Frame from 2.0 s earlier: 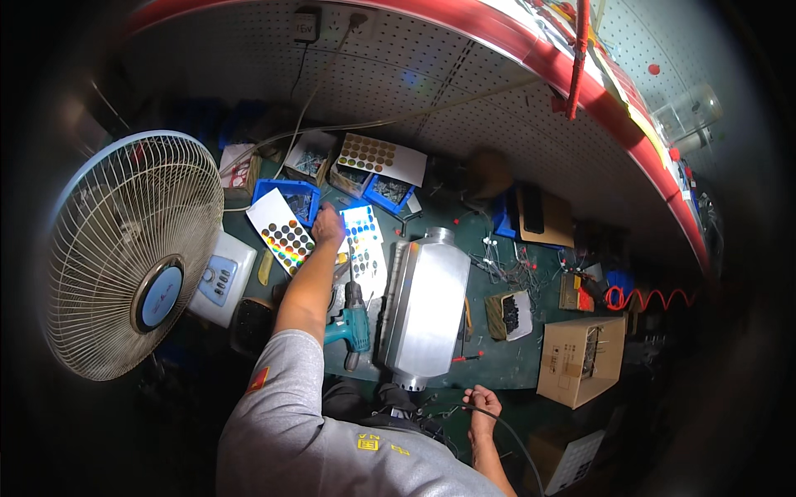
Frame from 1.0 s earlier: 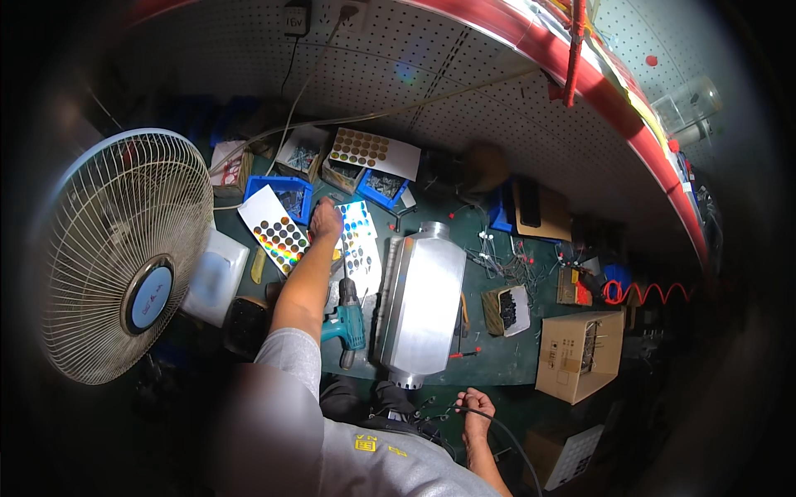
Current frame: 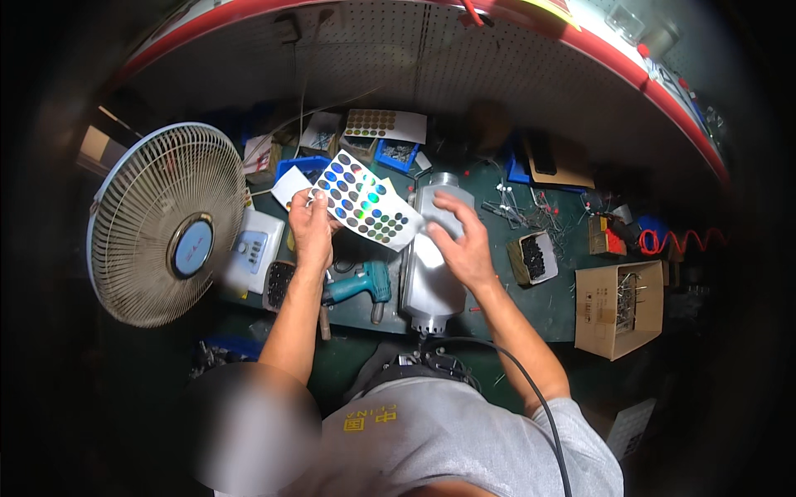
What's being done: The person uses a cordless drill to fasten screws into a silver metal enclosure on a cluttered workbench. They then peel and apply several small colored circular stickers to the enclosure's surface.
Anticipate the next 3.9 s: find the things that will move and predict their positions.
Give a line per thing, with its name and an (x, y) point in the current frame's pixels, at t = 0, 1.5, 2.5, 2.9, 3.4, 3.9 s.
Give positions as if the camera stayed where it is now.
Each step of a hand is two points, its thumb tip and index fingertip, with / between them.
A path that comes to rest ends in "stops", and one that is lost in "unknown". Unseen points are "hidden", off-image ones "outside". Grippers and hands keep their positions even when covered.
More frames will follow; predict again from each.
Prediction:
sheet of blue oval holographic stickers: (366, 203) (427, 257) (425, 268) (338, 318) (318, 380) (322, 369)
small oval holographic sticker: hidden (463, 276) (468, 250) (451, 251) (442, 256) hidden
left hand: (321, 192)/(322, 192) (456, 286)/(445, 266) (434, 294)/(433, 261) (342, 337)/(327, 312) (318, 393)/(310, 373) (322, 385)/(317, 365)
right hand: (435, 227)/(440, 204) (470, 275)/(459, 273) (474, 252)/(477, 237) (455, 250)/(457, 240) (446, 256)/(446, 246) (444, 254)/(446, 244)

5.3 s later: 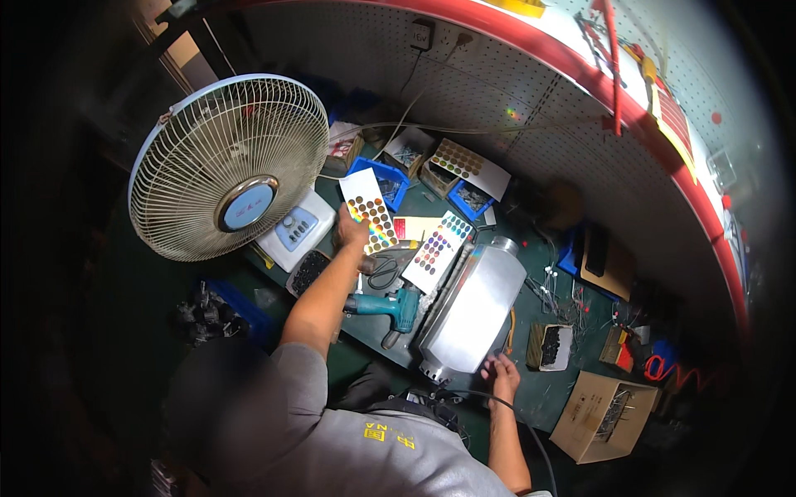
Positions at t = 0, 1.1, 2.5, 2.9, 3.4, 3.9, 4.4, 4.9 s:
sheet of round gold holographic stickers: (368, 211) (409, 321) (417, 251) stops
yellow label backing paper: (418, 229) (418, 229) (417, 216) (409, 231) (421, 251) (414, 228) (400, 205) (400, 205)
red rectangular label: (399, 227) (399, 227) hidden (426, 258) (445, 282) (477, 327) (477, 300) (485, 291)
left hand: (365, 222)/(345, 203) (419, 312)/(426, 305) (403, 226)/(399, 217) (413, 247)/(415, 251) (443, 286)/(450, 292) (410, 242)/(408, 242) (459, 280)/(477, 299) (473, 287)/(471, 289)
right hand: (498, 362)/(499, 355) (429, 313)/(433, 298) (479, 406)/(483, 400) (469, 324)/(477, 313) (452, 301)/(454, 292) (504, 325)/(495, 325) (482, 319)/(489, 310) (501, 302)/(509, 296)

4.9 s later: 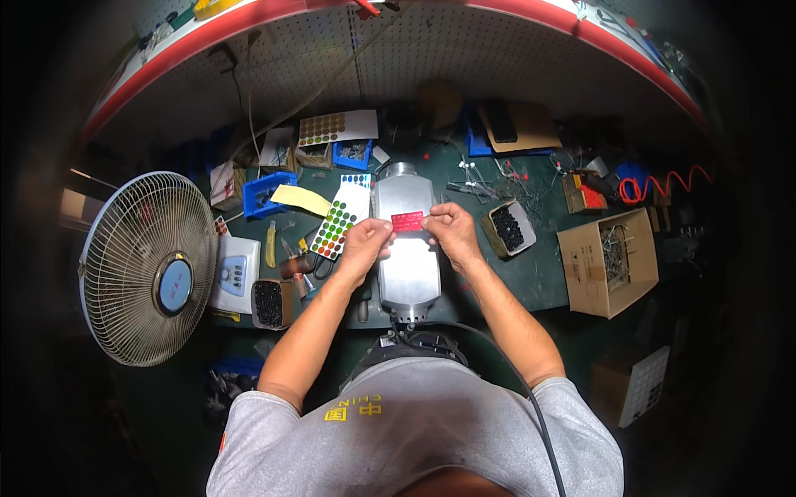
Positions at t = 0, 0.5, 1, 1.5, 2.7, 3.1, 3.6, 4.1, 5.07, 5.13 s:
sheet of round gold holographic stickers: (338, 224) (338, 224) (338, 224) (338, 224) (338, 224) (338, 224) (338, 224) (341, 223) (351, 251) (351, 249)
red rectangular label: (408, 221) (405, 201) (406, 186) (407, 188) (401, 188) (403, 188) stops
left hand: (389, 224)/(391, 227) (392, 206)/(389, 213) (392, 192)/(385, 196) (394, 191)/(386, 196) (400, 320)/(396, 314) (405, 320)/(403, 314) (341, 292)/(336, 286) (333, 252)/(314, 250) (341, 231)/(343, 224) (345, 222)/(347, 216)
right hand: (424, 222)/(430, 212) (419, 202)/(427, 195) (419, 189)/(427, 184) (420, 189)/(428, 184) (400, 155)/(391, 162) (406, 156)/(397, 162) (460, 197)/(455, 200) (486, 268)/(480, 268) (373, 258)/(372, 257) (372, 257)/(370, 255)

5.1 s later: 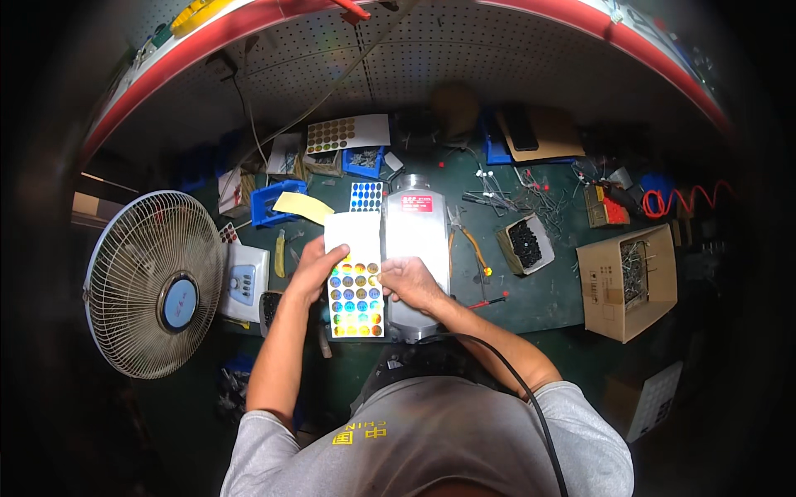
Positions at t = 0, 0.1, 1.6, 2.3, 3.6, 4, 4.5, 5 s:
sheet of round gold holographic stickers: (354, 275) (354, 272) (368, 222) (368, 225) (370, 243) (368, 242) (359, 241) (347, 230)
left hand: (347, 249)/(350, 240) (351, 239)/(354, 232) (374, 193)/(372, 183) (375, 193)/(371, 182) (370, 212)/(369, 211) (373, 210)/(376, 206) (368, 209)/(371, 206) (383, 216)/(381, 202)
right hand: (379, 277)/(379, 275) (379, 276)/(377, 273) (401, 264)/(396, 258) (400, 266)/(396, 259) (401, 266)/(395, 259) (403, 262)/(397, 257) (413, 202)/(405, 197) (433, 199)/(428, 195)

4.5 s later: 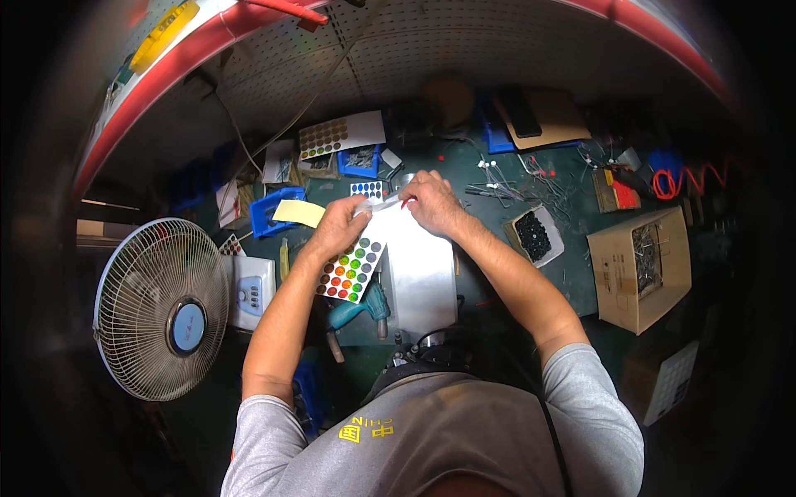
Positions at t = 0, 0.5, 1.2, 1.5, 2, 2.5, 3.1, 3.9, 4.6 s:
sheet of round gold holographic stickers: (358, 252) (343, 246) (343, 246) (343, 246) (343, 246) (343, 246) (343, 246) (352, 246) (355, 249)
red rectangular label: (408, 201) (411, 204) (416, 217) (418, 209) stops
left hand: (366, 215)/(370, 210) (381, 222)/(379, 208) (401, 222)/(402, 226) (402, 214)/(400, 219) (404, 212)/(396, 219) (404, 213)/(398, 218) (404, 213)/(398, 219) (373, 274)/(367, 288) (398, 332)/(398, 336)
right hand: (413, 203)/(404, 198) (432, 201)/(427, 197) (433, 216)/(436, 208) (431, 210)/(438, 199) (432, 209)/(445, 192) (430, 208)/(445, 190) (431, 208)/(446, 191) (456, 198)/(460, 196) (451, 205)/(451, 205)

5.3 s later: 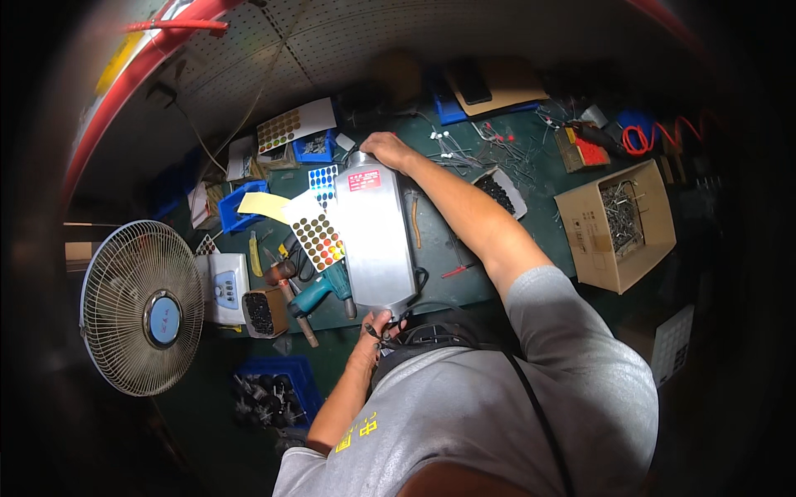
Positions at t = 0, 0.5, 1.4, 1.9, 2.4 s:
silver metal enclosure: (377, 236) (397, 248) (544, 286) (602, 281) (581, 291)
red rectangular label: (364, 181) (426, 180) hidden hidden hidden
left hand: (386, 312)/(390, 306) (336, 319)/(340, 296) (520, 286)/(494, 230) (604, 263)/(596, 214) (602, 263)/(596, 220)
right hand: (364, 148)/(362, 150) (454, 155)/(452, 164) (544, 236)/(529, 240) (573, 297)/(563, 302) (565, 333)/(564, 323)

